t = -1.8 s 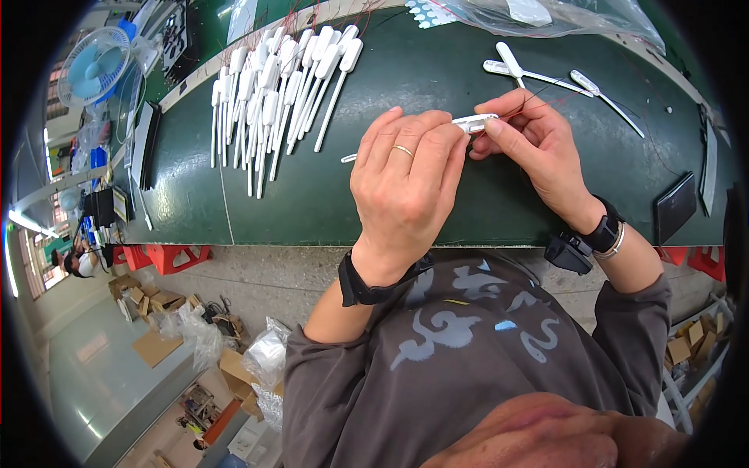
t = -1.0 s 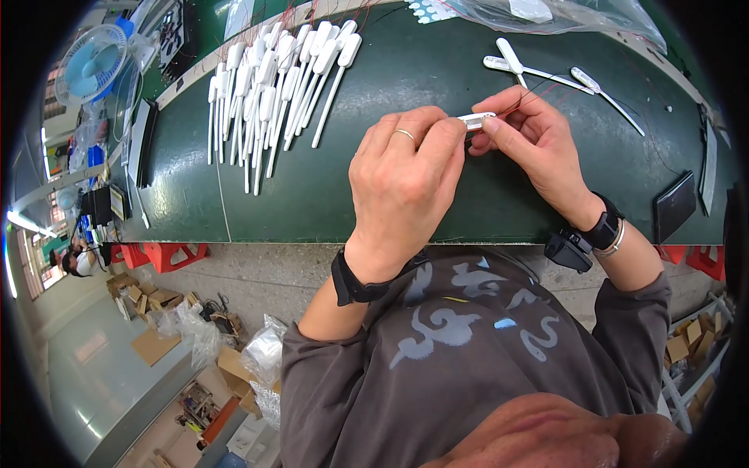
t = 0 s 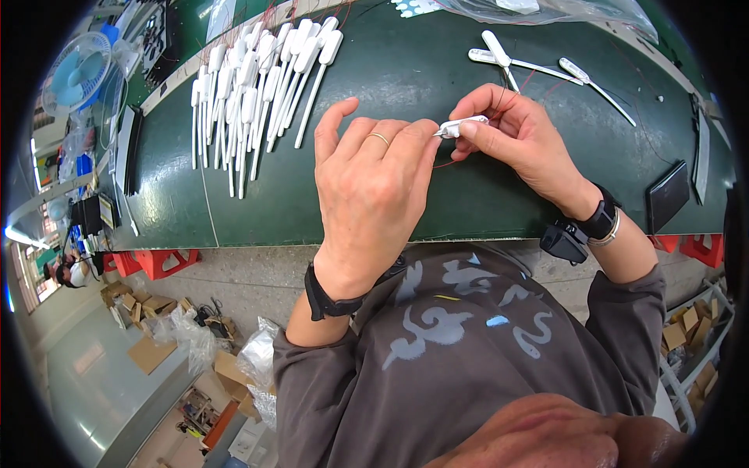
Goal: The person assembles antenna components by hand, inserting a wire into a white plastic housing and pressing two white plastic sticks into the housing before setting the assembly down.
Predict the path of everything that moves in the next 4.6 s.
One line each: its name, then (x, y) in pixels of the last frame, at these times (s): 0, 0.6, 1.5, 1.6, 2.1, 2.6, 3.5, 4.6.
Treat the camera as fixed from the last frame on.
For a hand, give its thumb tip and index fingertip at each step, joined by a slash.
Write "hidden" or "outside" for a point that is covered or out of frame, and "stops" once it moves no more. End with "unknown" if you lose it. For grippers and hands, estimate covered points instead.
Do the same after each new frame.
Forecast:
white plastic housing with long stem: (449, 129) (451, 134) (438, 122) (440, 122) (419, 107) (409, 100) (419, 103) (465, 108)
red and black wire: (501, 102) (509, 112) (474, 82) (476, 79) (458, 86) (444, 48) (450, 67) (504, 84)
left hand: (427, 140)/(428, 130) (449, 143)/(438, 131) (422, 132)/(428, 120) (421, 130)/(429, 120) (402, 119)/(403, 111) (400, 141)/(393, 127) (412, 119)/(400, 110) (444, 137)/(447, 126)
right hand: (464, 126)/(455, 121) (466, 135)/(455, 125) (469, 109)/(437, 100) (475, 106)/(439, 99) (497, 73)/(461, 84) (507, 61)/(478, 87) (486, 99)/(469, 85) (482, 100)/(464, 98)

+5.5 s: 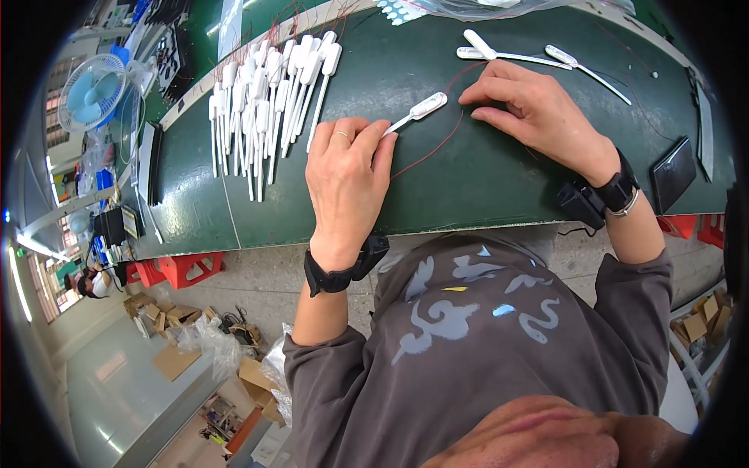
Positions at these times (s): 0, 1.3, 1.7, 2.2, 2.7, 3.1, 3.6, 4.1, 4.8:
red and black wire: (458, 124) (446, 106) (448, 99) (449, 99) (449, 99) (448, 98) (454, 81) (433, 109) (400, 132)
left hand: (386, 138)/(382, 126) (374, 142)/(367, 127) (407, 128)/(402, 111) (420, 128)/(423, 119) (416, 127)/(424, 116) (415, 131)/(427, 118) (415, 130)/(426, 118) (380, 123)/(383, 112) (349, 158)/(346, 145)
right hand: (481, 111)/(476, 102) (469, 100)/(467, 93) (464, 94)/(462, 87) (462, 95)/(462, 87) unknown

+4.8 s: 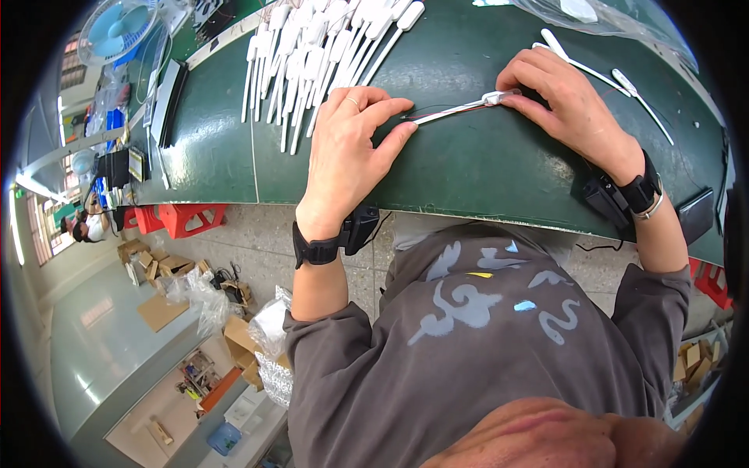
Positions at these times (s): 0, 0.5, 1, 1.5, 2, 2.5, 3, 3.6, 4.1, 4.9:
white plastic housing with long stem: (477, 104) (483, 105) (485, 111) (491, 111) (491, 115) (491, 109) (492, 105) (487, 118) (498, 109) (498, 110)
red and black wire: (462, 111) (469, 110) (473, 114) (479, 114) (471, 119) (477, 117) (523, 101) (519, 108) (523, 100) (510, 108)
left hand: (402, 125)/(402, 111) (403, 118)/(400, 108) (398, 122)/(396, 114) (402, 131)/(404, 122) (453, 123)/(449, 94) (505, 116)/(489, 111) (495, 115)/(483, 123) (505, 122)/(493, 120) (503, 115)/(497, 124) (503, 116)/(502, 132)
right hand: (511, 98)/(514, 88) (515, 108)/(517, 100) (518, 117)/(511, 116) (521, 107)/(515, 113) (517, 113)/(511, 117) (520, 108)/(512, 112) (531, 107)/(525, 101) (526, 118)/(528, 113) (524, 111)/(521, 101) (526, 114)/(520, 104)

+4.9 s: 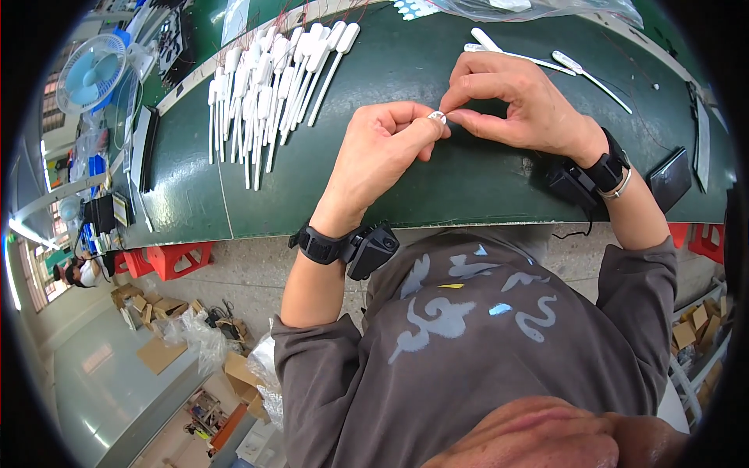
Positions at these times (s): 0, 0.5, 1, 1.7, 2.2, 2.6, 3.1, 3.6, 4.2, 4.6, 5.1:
white plastic housing with long stem: (435, 118) (425, 122) (423, 122) (431, 122) (497, 115) (496, 142) (493, 118) (487, 113) (492, 94) (490, 95) (491, 82)
red and black wire: (447, 113) (446, 114) (445, 114) (458, 111) (517, 111) (492, 147) (495, 119) (520, 94) (502, 98) (501, 98) (510, 81)
clear plastic zip bag: (518, 8) (518, 8) (518, 8) (518, 8) (518, 8) outside outside outside outside outside outside
left hand: (440, 123)/(444, 138) (441, 123)/(441, 132) (439, 121)/(438, 130) (447, 120)/(439, 106) (503, 106)/(497, 65) outside (511, 87)/(494, 81) (505, 104)/(499, 92) outside outside outside
right hand: (463, 116)/(455, 108) (461, 121)/(453, 112) (463, 121)/(453, 113) (471, 118)/(473, 119) (521, 116)/(522, 120) (533, 107)/(534, 112) (534, 93)/(538, 94) (530, 97)/(533, 100) (537, 82)/(538, 90) (535, 88)/(534, 92) (535, 73)/(535, 82)

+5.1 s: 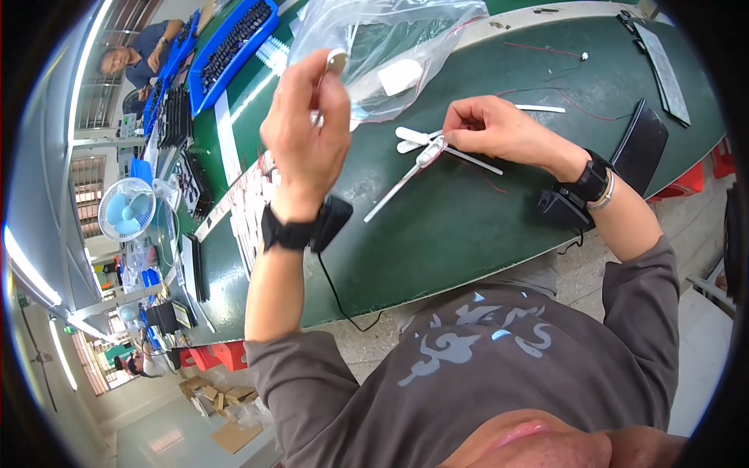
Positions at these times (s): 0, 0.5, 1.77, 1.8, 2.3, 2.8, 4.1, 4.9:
white plastic housing with long stem: (415, 167) (416, 163) (423, 185) (422, 185) (429, 191) (432, 193) (441, 200) (435, 200)
red and black wire: (431, 158) (435, 149) (440, 170) (439, 170) (454, 179) (456, 180) (347, 215) (348, 215)
white plastic cover cap: (336, 63) (422, 181) (422, 181) (421, 181) (431, 186) (434, 187) (444, 196) (439, 197)
left hand: (338, 76)/(333, 61) (416, 198)/(403, 174) (414, 195)/(403, 172) (414, 196)/(403, 173) (414, 200)/(408, 177) (413, 206)/(411, 179) (423, 210)/(423, 184) (415, 215)/(417, 184)
right hand: (447, 139)/(455, 144) (437, 148)/(444, 153) (437, 178)/(437, 177) (438, 178)/(438, 177) (442, 200)/(439, 184) (442, 202)/(439, 183) (434, 180)/(441, 190) (435, 183)/(442, 192)

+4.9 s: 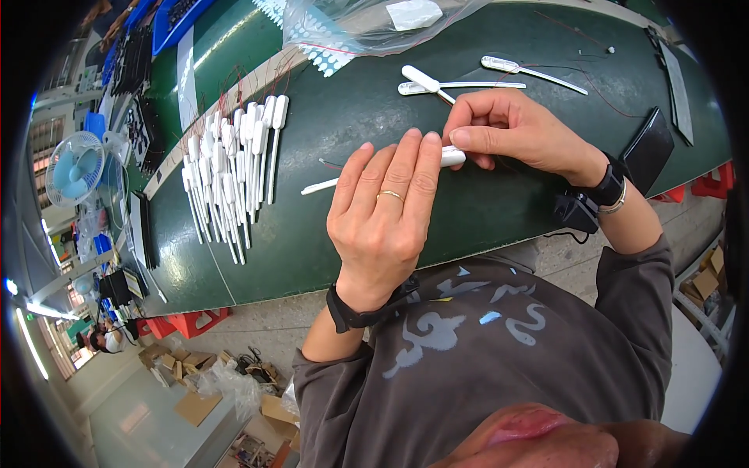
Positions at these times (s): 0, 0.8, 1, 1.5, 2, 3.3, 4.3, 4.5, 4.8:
white plastic housing with long stem: (447, 159) (435, 164) (433, 170) (427, 156) (472, 151) (462, 114) (484, 157) (483, 156) (473, 132)
red and black wire: (334, 165) (467, 146) (464, 134) (454, 100) (441, 62) (380, 93) (417, 131) (413, 133) (398, 81)
white plastic cover cap: (452, 156) (442, 156) (440, 163) (432, 151) (451, 120) (453, 109) (474, 152) (474, 152) (462, 126)
left hand: (417, 173)/(428, 137) (427, 170)/(426, 145) (434, 178)/(430, 157) (423, 167)/(420, 149) (454, 142)/(449, 111) (445, 135)/(437, 109) (460, 166)/(456, 143) (462, 166)/(458, 142) (452, 144)/(442, 113)
right hand: (452, 138)/(453, 151) (459, 167)/(450, 146) (460, 171)/(452, 154) (455, 152)/(450, 129) (470, 136)/(449, 98) (474, 132)/(444, 82) (456, 195)/(432, 132) (457, 192)/(430, 131) (463, 154)/(431, 105)

